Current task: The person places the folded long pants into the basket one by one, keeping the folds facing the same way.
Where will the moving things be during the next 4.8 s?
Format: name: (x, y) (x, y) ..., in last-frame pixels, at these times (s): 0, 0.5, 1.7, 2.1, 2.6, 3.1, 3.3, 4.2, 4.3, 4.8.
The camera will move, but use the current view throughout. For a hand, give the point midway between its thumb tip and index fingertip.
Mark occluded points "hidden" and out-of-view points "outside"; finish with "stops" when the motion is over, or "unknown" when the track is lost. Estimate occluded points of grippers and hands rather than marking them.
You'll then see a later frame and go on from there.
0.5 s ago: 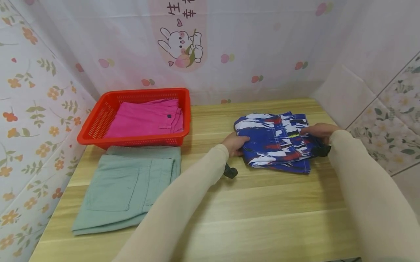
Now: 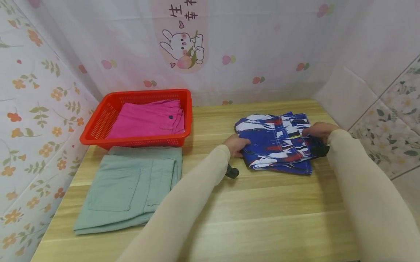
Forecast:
folded blue and white patterned pants: (276, 141) (274, 141) (272, 131) (269, 130) (265, 127) (263, 123) (262, 122) (257, 116) (256, 115) (251, 110)
left hand: (251, 141) (250, 140) (243, 129) (239, 128) (235, 126) (231, 122) (231, 121) (223, 114) (222, 113) (217, 108)
right hand: (306, 138) (308, 136) (301, 125) (300, 123) (297, 119) (295, 115) (295, 113) (291, 107) (291, 106) (287, 101)

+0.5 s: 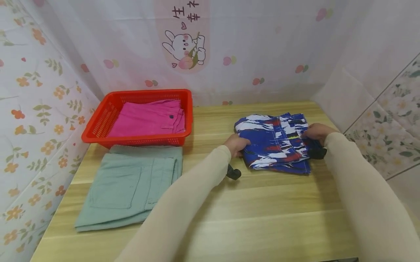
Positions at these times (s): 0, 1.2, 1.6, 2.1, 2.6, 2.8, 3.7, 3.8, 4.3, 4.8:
folded blue and white patterned pants: (274, 141) (271, 131) (269, 130) (265, 127) (262, 123) (262, 122) (257, 116) (256, 116) (251, 110) (248, 107)
left hand: (250, 140) (243, 129) (239, 128) (235, 126) (232, 122) (231, 121) (224, 114) (223, 113) (218, 108) (214, 105)
right hand: (306, 137) (300, 126) (299, 124) (296, 120) (294, 116) (294, 114) (291, 108) (290, 107) (287, 102) (283, 101)

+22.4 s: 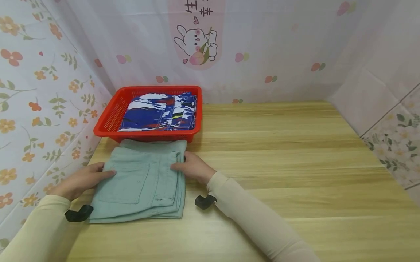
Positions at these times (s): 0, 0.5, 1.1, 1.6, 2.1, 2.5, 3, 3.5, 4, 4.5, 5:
folded mint green pants: (140, 181) (140, 181) (140, 181) (140, 181) (138, 180) (137, 179) (136, 177) (137, 171) (137, 164) (140, 156) (142, 152)
left hand: (115, 171) (112, 170) (114, 170) (114, 172) (110, 171) (107, 171) (102, 172) (101, 167) (100, 160) (102, 154) (104, 150)
right hand: (173, 161) (172, 164) (174, 164) (173, 164) (173, 164) (171, 162) (171, 161) (171, 155) (173, 148) (178, 143) (180, 139)

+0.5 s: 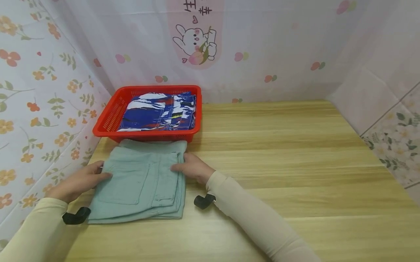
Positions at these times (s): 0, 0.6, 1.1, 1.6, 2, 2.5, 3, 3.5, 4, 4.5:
folded mint green pants: (140, 181) (140, 181) (139, 181) (137, 180) (136, 179) (135, 177) (136, 171) (137, 164) (139, 156) (141, 152)
left hand: (112, 170) (113, 170) (114, 173) (109, 171) (106, 171) (102, 172) (101, 167) (99, 160) (101, 154) (103, 150)
right hand: (172, 164) (173, 164) (172, 164) (172, 164) (171, 162) (170, 161) (171, 155) (173, 148) (177, 143) (179, 139)

